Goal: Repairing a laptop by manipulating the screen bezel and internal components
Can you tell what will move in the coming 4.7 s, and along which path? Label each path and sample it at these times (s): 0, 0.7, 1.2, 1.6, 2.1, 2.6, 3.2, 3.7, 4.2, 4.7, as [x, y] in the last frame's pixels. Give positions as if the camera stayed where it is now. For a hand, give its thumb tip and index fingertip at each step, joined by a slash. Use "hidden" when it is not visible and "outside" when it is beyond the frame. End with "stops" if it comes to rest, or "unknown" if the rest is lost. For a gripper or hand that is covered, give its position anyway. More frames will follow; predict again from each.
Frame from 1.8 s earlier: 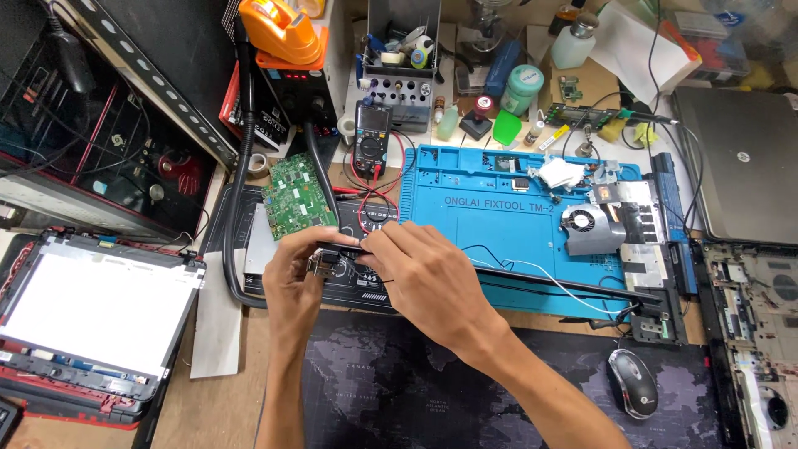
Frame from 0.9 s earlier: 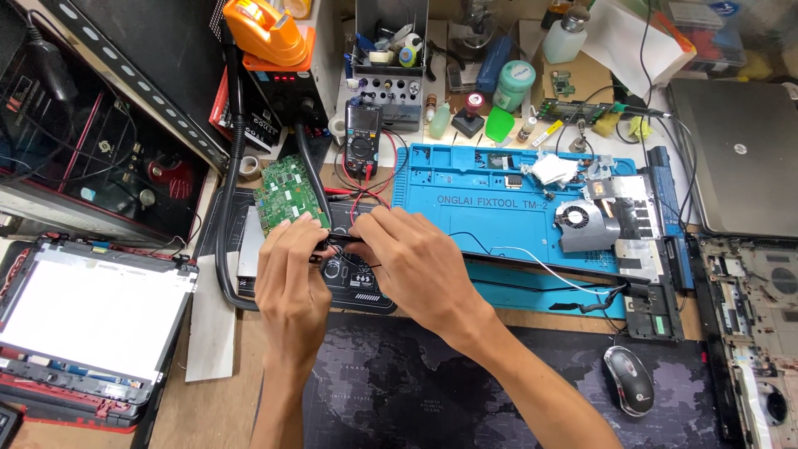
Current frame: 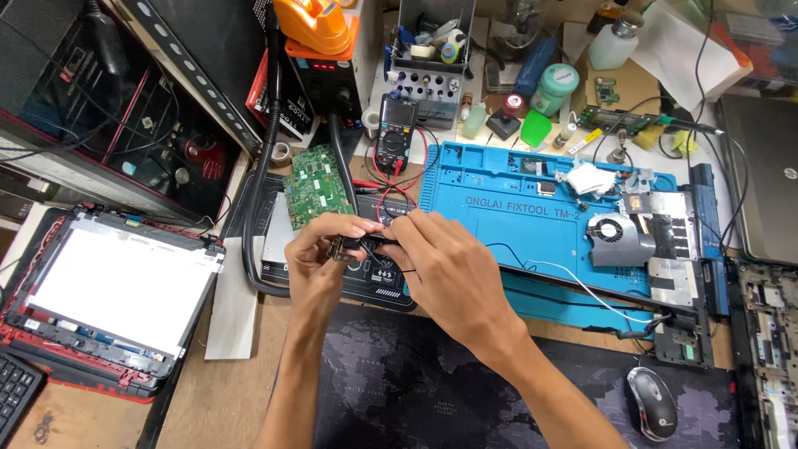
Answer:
black Acer laptop screen assembly: [509, 286] [518, 276] [516, 279] [514, 278] [511, 275] [510, 274] [497, 257] stops
left hand: [375, 246]/[365, 237] [372, 251]/[362, 238] [367, 229]/[372, 224] [378, 240]/[374, 228] [364, 228]/[373, 221] [358, 238]/[365, 238] [375, 240]/[379, 216] stops
right hand: [386, 246]/[395, 244] [387, 247]/[395, 246] [386, 243]/[395, 239] [386, 243]/[395, 239] [389, 231]/[401, 227] [391, 225]/[402, 219] [609, 346]/[719, 401] [596, 302]/[595, 286] [592, 302]/[589, 300] [589, 305]/[589, 288]

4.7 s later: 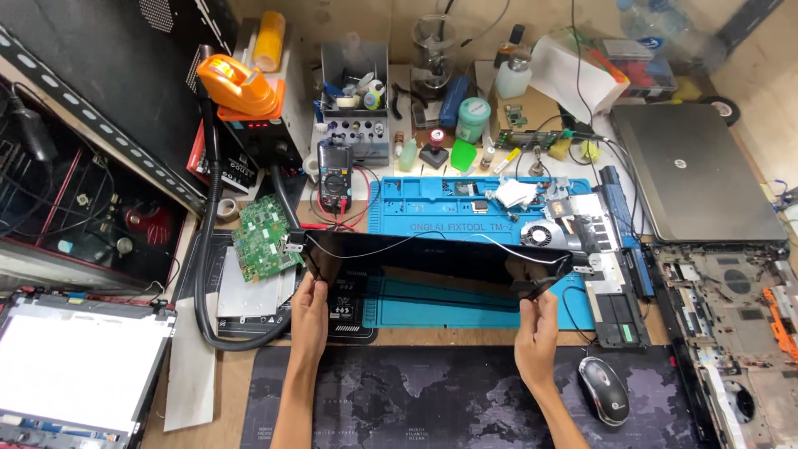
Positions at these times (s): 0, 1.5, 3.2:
black Acer laptop screen assembly: [436, 271] [435, 273] [415, 320]
left hand: [324, 278]/[328, 256] [323, 280]/[324, 255] [308, 332]/[313, 335]
right hand: [528, 303]/[526, 288] [506, 313]/[521, 287] [516, 323]/[514, 297]

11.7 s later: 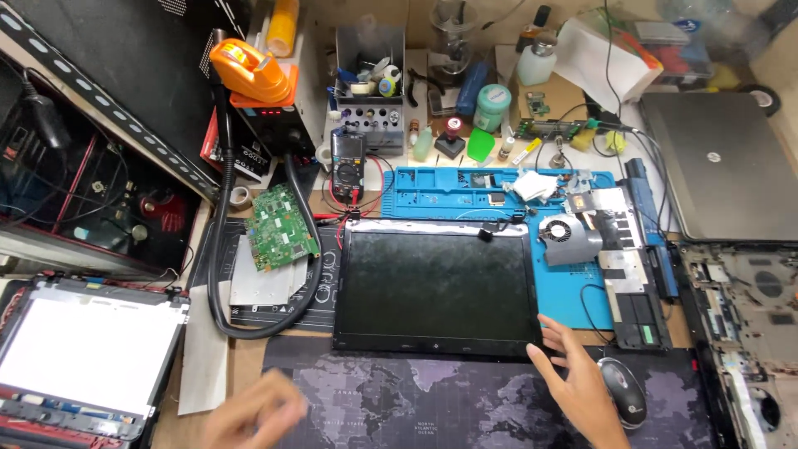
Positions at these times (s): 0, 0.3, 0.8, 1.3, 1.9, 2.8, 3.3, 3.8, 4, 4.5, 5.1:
black Acer laptop screen assembly: [434, 287] [434, 287] [434, 287] [451, 295] [444, 295] [443, 298] [444, 299] stops
dark blue-handled screwdriver: hidden hidden hidden hidden hidden [346, 137] [448, 135] [514, 269] [520, 278] stops
left hand: [304, 407]/[266, 437] [342, 305]/[348, 295] [367, 295]/[372, 288] [358, 259]/[352, 282] [356, 243]/[362, 229] [361, 236]/[363, 246] [365, 239]/[363, 248] [365, 252]/[355, 260] [364, 250]/[354, 259] [380, 227]/[376, 238] [451, 204]/[453, 203]
right hand: [531, 349]/[538, 314] [537, 339]/[546, 310] [544, 343]/[548, 323] [547, 334]/[550, 311] [515, 280]/[518, 262] [358, 164]/[333, 131] [426, 168]/[430, 127] [521, 243]/[541, 220] [526, 248]/[529, 236] [532, 247]/[530, 238] [533, 246]/[531, 236]

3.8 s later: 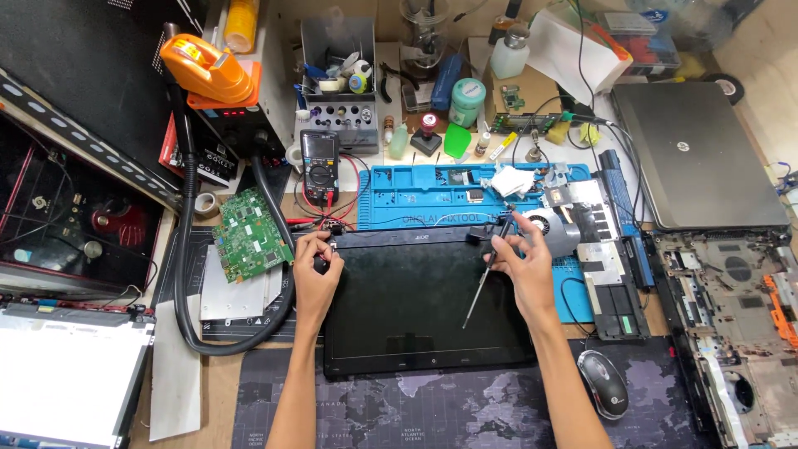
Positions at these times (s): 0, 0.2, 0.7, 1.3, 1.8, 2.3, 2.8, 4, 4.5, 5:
dark blue-handled screwdriver: [490, 266] [496, 274] [498, 278] [500, 274] [500, 272] [499, 271] [499, 257] [499, 256] [501, 254] [588, 219]
left hand: [337, 256]/[327, 265] [336, 254]/[326, 264] [350, 230]/[347, 241] [425, 202]/[427, 201] [454, 191]/[459, 191] [455, 193]/[457, 193] [434, 270]/[435, 267] [439, 276]/[442, 274] [433, 266]/[438, 258] [457, 288]/[457, 263]
right hand: [495, 240]/[514, 215] [501, 244]/[503, 232] [506, 243]/[505, 234] [507, 242]/[505, 231] [506, 243]/[503, 232] [508, 242]/[505, 231] [526, 242]/[527, 236] [526, 245]/[529, 240] [530, 246]/[541, 233] [612, 212]/[675, 204]

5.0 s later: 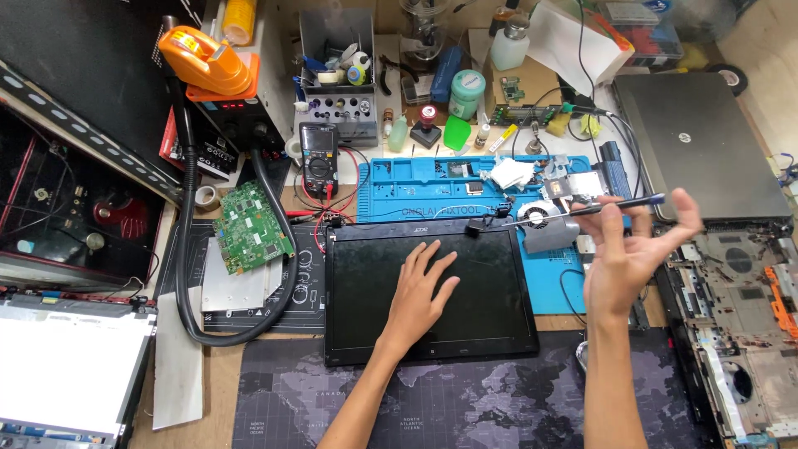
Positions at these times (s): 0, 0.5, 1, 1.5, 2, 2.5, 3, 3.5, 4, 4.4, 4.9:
dark blue-handled screwdriver: [586, 211] [583, 193] [559, 182] [559, 187] [546, 191] [539, 192] stops
left hand: [455, 281]/[455, 256] [466, 289]/[464, 253] stops
right hand: [610, 203]/[673, 195] [603, 186]/[658, 180] [567, 176]/[611, 163] [568, 181]/[599, 167] [553, 184]/[577, 165] [543, 185]/[569, 164] [550, 176]/[572, 165] [549, 173]/[566, 163] stops

